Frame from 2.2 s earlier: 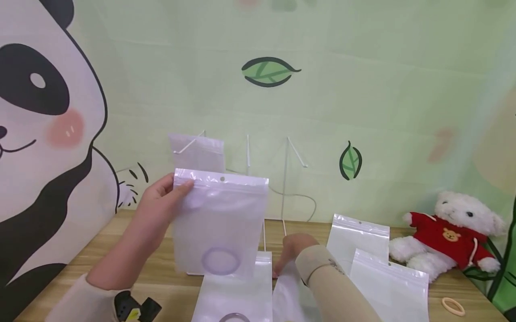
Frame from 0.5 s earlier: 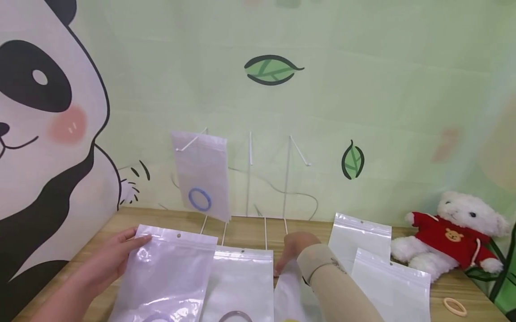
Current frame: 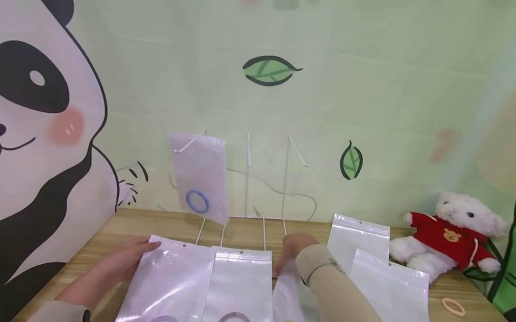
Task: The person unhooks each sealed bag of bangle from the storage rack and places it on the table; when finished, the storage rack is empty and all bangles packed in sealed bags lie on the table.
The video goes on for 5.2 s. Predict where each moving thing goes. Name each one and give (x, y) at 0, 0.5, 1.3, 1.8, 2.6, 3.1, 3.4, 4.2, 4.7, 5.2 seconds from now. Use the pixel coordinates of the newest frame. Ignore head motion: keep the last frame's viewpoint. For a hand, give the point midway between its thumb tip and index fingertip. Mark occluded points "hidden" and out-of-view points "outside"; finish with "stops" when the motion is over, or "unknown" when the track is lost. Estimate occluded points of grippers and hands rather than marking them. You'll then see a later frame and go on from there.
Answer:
sealed bag with blue bangle: (200, 178) (200, 178) (201, 177) (195, 177) (186, 191) (174, 200) (170, 201) (132, 210) (128, 212) (139, 209)
left hand: (162, 234) (167, 199) (170, 145) (169, 149) (161, 162) (151, 164) (146, 163) (105, 171) (108, 178) (119, 176)

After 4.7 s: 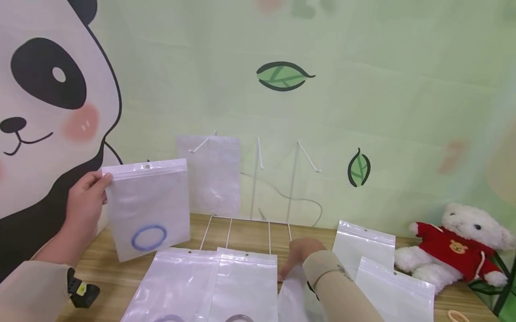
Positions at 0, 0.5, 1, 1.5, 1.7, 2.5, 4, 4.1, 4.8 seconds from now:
sealed bag with blue bangle: (148, 208) (160, 205) (154, 209) (146, 218) (156, 222) stops
sealed bag with clear bangle: (211, 175) (211, 175) (211, 175) (211, 175) (211, 175) (211, 175) (204, 178) (202, 179) (199, 187)
left hand: (121, 175) (130, 174) (123, 181) (112, 196) (109, 192) (165, 146) (185, 148) (182, 148) (174, 152)

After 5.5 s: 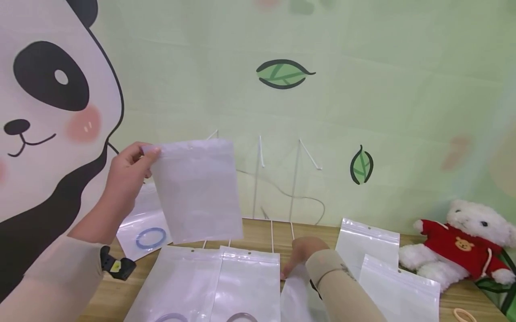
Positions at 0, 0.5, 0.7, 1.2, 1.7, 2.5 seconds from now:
sealed bag with clear bangle: (196, 191) (162, 200) (134, 219) hidden hidden (102, 275)
left hand: (165, 151) (124, 167) (93, 178) unknown

